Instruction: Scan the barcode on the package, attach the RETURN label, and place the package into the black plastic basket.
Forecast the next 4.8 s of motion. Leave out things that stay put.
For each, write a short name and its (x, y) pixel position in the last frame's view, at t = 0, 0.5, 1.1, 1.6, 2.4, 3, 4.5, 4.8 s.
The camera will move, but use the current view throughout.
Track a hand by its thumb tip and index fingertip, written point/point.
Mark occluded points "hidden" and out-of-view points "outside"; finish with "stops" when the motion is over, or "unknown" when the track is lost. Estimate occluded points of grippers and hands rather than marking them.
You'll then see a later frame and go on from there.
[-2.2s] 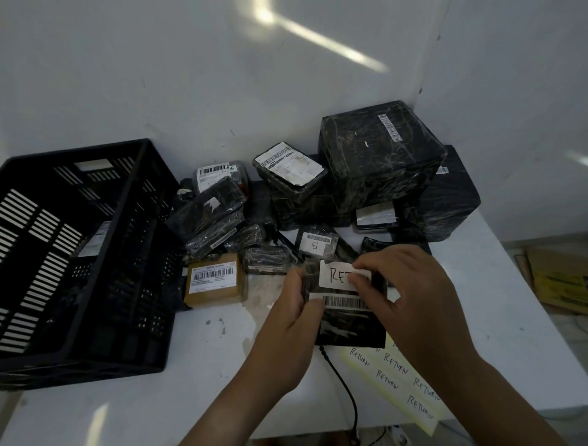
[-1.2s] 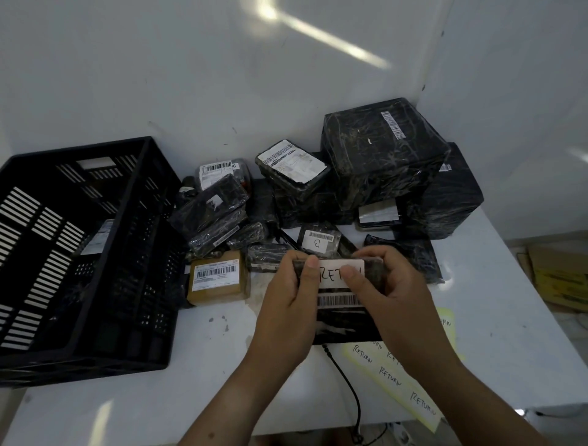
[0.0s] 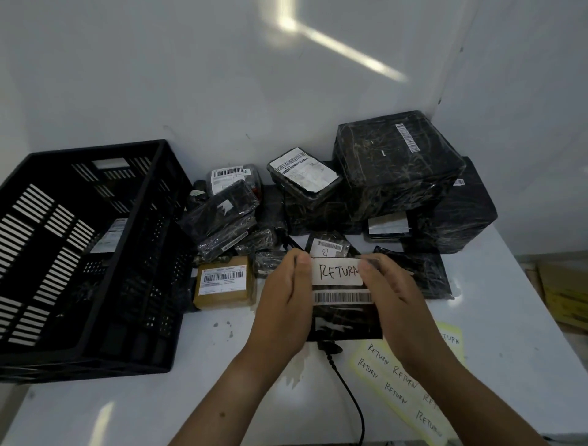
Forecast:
small black wrapped package with barcode strip: (342, 302) (242, 253) (51, 200) (137, 215) (157, 226) (82, 215) hidden hidden
brown cardboard box: (224, 282) (224, 282) (224, 282) (224, 282) (224, 282) (224, 282) (253, 307) (270, 322)
black handheld barcode scanner: (329, 348) (329, 348) (329, 348) (329, 348) (329, 348) (329, 348) (332, 316) (323, 313)
white RETURN sticker: (338, 271) (240, 229) (58, 182) (145, 206) (161, 217) (84, 207) hidden hidden
left hand: (309, 252)/(319, 279) (114, 254)/(122, 236) outside outside/(1, 200) outside/(6, 203) (33, 223)/(39, 203) (252, 313)/(227, 287) (270, 330)/(242, 301)
right hand: (358, 266)/(347, 272) (267, 241)/(270, 221) (92, 200)/(88, 189) (154, 207)/(156, 210) (159, 237)/(175, 217) (107, 218)/(94, 188) (313, 329)/(321, 318) (304, 324)/(312, 310)

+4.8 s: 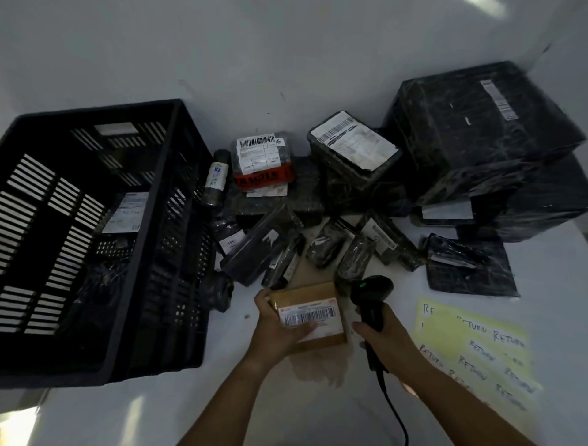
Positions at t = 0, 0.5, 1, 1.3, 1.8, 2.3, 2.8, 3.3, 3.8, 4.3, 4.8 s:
brown cardboard box: (309, 317) (314, 304) (305, 270) (311, 262) (310, 253) (304, 249) (298, 244) (341, 308) (371, 342) (436, 370) (432, 374)
black handheld barcode scanner: (371, 311) (394, 305) (461, 414) (451, 413) (475, 424) (475, 415) (437, 369) (365, 348) (360, 336) (355, 324) (355, 324)
left hand: (313, 330)/(278, 295) (302, 300)/(288, 289) (262, 268)/(279, 255) (262, 258)/(286, 242) (254, 254)/(287, 238) (250, 250)/(283, 233) (242, 245)/(278, 231) (293, 304)/(330, 294) (338, 334)/(371, 331) (432, 343)/(421, 348) (429, 348)/(414, 318)
right hand: (353, 326)/(360, 309) (377, 324)/(373, 315) outside/(406, 412) outside/(399, 401) outside/(416, 402) outside/(420, 401) (418, 416)/(399, 360) (354, 359)/(359, 337) (377, 344)/(362, 358) (495, 361)/(486, 344) (485, 351)/(473, 335)

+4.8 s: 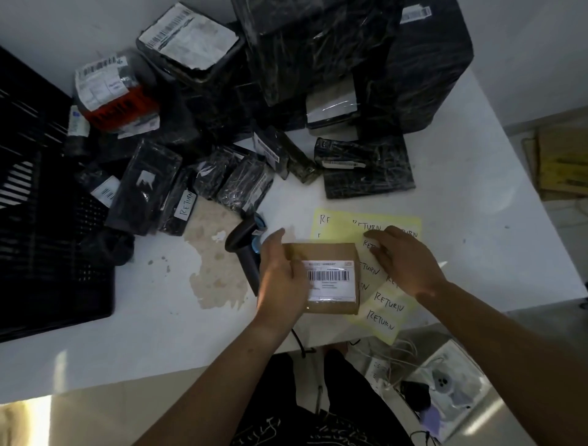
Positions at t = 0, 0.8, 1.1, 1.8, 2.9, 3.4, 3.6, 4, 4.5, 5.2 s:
brown cardboard box: (322, 278) (324, 300) stops
white RETURN sticker: (369, 246) (369, 246) (369, 246) (369, 246) (369, 246) (372, 247) (368, 248) (380, 244) (395, 239) (348, 250)
left hand: (297, 252)/(286, 226) (362, 257)/(349, 224) (362, 258)/(349, 225) (363, 259)/(350, 224) (362, 260)/(351, 224) (362, 260)/(350, 224) (364, 260)/(350, 224) (363, 259)/(350, 224) (360, 257)/(348, 220) (324, 232)/(324, 255)
right hand: (376, 247)/(368, 234) (376, 247)/(369, 235) (376, 246)/(369, 237) (362, 251)/(375, 246) (361, 251)/(375, 245) (364, 249)/(373, 247) (363, 249)/(371, 250) (362, 249)/(368, 249) (405, 233)/(401, 237) (347, 258)/(353, 258)

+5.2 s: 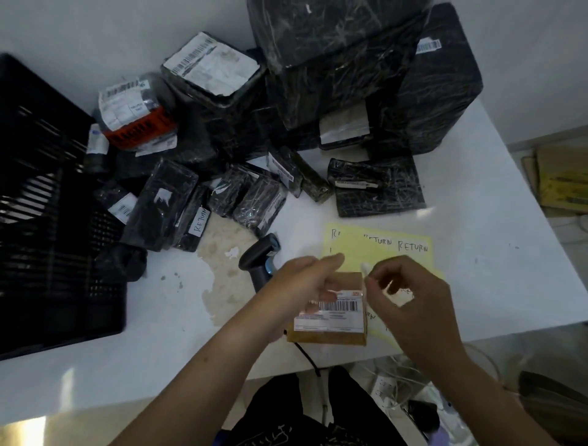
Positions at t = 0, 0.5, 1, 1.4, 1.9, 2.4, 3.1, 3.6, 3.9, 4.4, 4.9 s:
brown cardboard box: (331, 313) (331, 313) (331, 313) (331, 313) (331, 313) (326, 308) (327, 307) (328, 305) (324, 294) (239, 211) outside
white RETURN sticker: (369, 273) (330, 299) (322, 276) (325, 282) (326, 284) (326, 283) (323, 282) (326, 280) (322, 269) (235, 168) outside
left hand: (344, 254)/(342, 277) (311, 307)/(317, 314) (306, 276)/(303, 282) (313, 280)/(304, 285) (311, 278)/(304, 282) (310, 279)/(296, 271) (318, 277)/(294, 258) (310, 273)/(297, 257) (297, 262)/(287, 247) (135, 200)/(128, 156) outside
right hand: (366, 281)/(374, 281) (320, 325)/(327, 323) (342, 278)/(341, 277) (343, 278)/(347, 284) (344, 282)/(346, 280) (346, 280)/(355, 271) (341, 276)/(349, 263) (345, 273)/(345, 267) (336, 278)/(356, 254) (253, 203)/(277, 161) outside

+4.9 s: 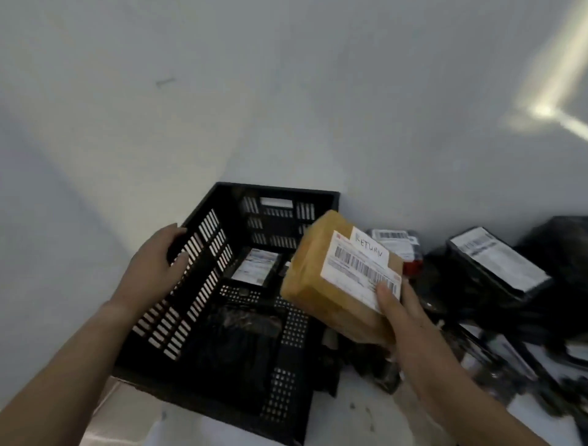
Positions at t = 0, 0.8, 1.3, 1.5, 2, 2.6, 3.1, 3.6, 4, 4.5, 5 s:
brown cardboard box: (344, 278) (226, 298) (220, 292) (226, 295) stops
round black package with red B label: (326, 372) hidden hidden hidden hidden hidden (349, 379) (466, 387) outside (488, 399) (464, 339)
white RETURN sticker: (369, 246) (233, 282) (227, 278) stops
left hand: (183, 259)/(183, 236) (174, 250)/(178, 222) (172, 252)/(176, 223) (180, 253)/(181, 225) (417, 338)/(421, 313) (333, 372)/(331, 341) (356, 399)/(348, 356) (507, 426)/(450, 358) (519, 409)/outside (465, 356)/(507, 391) (446, 326)/(472, 341)
right hand: (385, 280)/(377, 262) (233, 289)/(263, 279) (231, 284)/(264, 269) (235, 267)/(265, 244) (438, 330)/(446, 292) outside outside outside outside outside outside

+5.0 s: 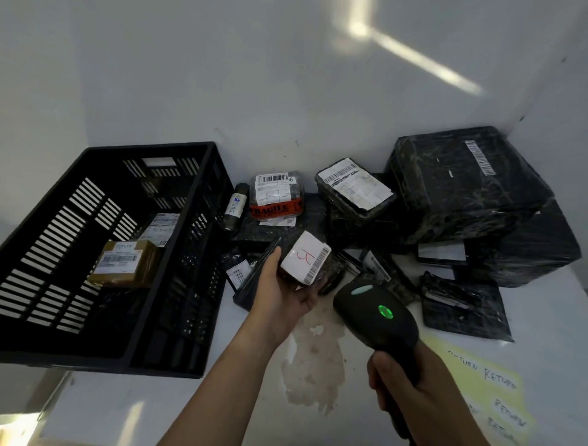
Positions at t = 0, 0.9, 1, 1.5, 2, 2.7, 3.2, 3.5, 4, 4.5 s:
round black package with red B label: (303, 258) (306, 261) (306, 261) (307, 276) (383, 335) (388, 353) (380, 349) stops
black handheld barcode scanner: (381, 329) (386, 344) (386, 345) (349, 329) (338, 338) (326, 349) stops
left hand: (284, 250)/(312, 259) (277, 242)/(310, 255) (278, 242)/(309, 256) (312, 285)/(300, 270) (378, 320)/(375, 306) (380, 352)/(389, 328) (419, 414)/(427, 382) (421, 403)/(433, 377) (414, 406)/(433, 379) (413, 408)/(433, 379)
right hand: (379, 360)/(369, 355) (398, 388)/(381, 363) (397, 390)/(383, 365) (347, 367)/(352, 335) (326, 369)/(332, 365) (461, 409)/(462, 382) (439, 391)/(434, 370) (444, 382)/(436, 368) (440, 374)/(436, 369) (441, 376)/(436, 373)

